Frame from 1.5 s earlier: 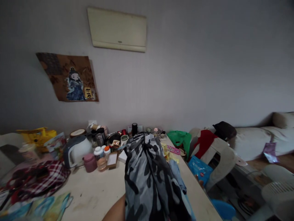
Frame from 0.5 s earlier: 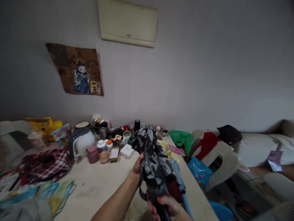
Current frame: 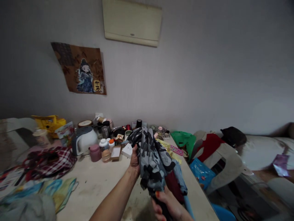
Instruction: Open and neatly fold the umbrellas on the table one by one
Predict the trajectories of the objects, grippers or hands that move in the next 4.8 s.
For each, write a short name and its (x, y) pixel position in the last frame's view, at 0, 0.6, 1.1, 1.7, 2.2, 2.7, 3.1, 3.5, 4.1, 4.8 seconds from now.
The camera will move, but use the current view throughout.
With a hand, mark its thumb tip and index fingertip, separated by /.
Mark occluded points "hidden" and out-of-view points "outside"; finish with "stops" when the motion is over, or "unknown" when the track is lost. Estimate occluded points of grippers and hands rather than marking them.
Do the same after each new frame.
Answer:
grey camouflage umbrella: (152, 161) (152, 163) (156, 171) (172, 187) (182, 191) (167, 181) (165, 180) (167, 177) (171, 167) (172, 155)
left hand: (138, 142)/(145, 140) (142, 148)/(155, 148) (154, 162)/(162, 168) (178, 192)/(179, 172) (185, 206)/(185, 177) (164, 193)/(174, 179) (173, 187)/(174, 181) (167, 194)/(172, 186) (174, 191)/(172, 188) (170, 183)/(168, 177)
right hand: (156, 192)/(155, 193) (159, 195)/(156, 196) (178, 174)/(166, 159) (165, 135)/(170, 140) (166, 127)/(173, 135) (177, 165)/(166, 156) (160, 165)/(161, 149) (167, 155)/(167, 145) unknown

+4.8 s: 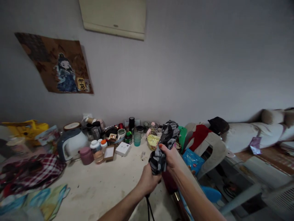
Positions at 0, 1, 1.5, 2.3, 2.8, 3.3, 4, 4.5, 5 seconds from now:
grey camouflage umbrella: (164, 149) (162, 158) (162, 154) (160, 160) (163, 155) (160, 166) (158, 168) (162, 168) (154, 166)
left hand: (163, 176)/(161, 170) (162, 186)/(163, 170) (163, 177)/(161, 166) (163, 178)/(162, 169) (158, 176)/(156, 165) (161, 181)/(163, 168) (161, 189)/(161, 182) (159, 192)/(164, 187) (153, 187)/(155, 183)
right hand: (159, 145)/(162, 142) (159, 152)/(159, 151) (158, 147)/(161, 145) (156, 152)/(159, 148) (158, 148)/(160, 146) (158, 156)/(157, 155) (155, 158)/(155, 157) (160, 161)/(149, 159) (156, 168)/(157, 175)

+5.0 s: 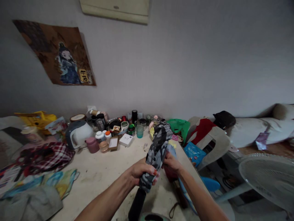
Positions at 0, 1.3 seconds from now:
grey camouflage umbrella: (155, 157) (154, 139)
left hand: (154, 175)/(156, 172) (149, 158)/(148, 150)
right hand: (158, 158)/(158, 164) (151, 155)/(152, 161)

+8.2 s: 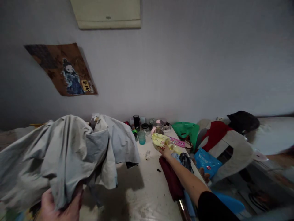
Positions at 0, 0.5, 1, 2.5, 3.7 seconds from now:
light grey umbrella with black lining: hidden hidden (116, 146) (124, 124) outside

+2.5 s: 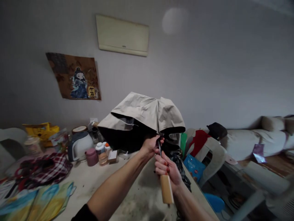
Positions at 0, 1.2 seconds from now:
light grey umbrella with black lining: (145, 122) (184, 70)
right hand: (162, 155)/(162, 160) (183, 161)/(175, 157)

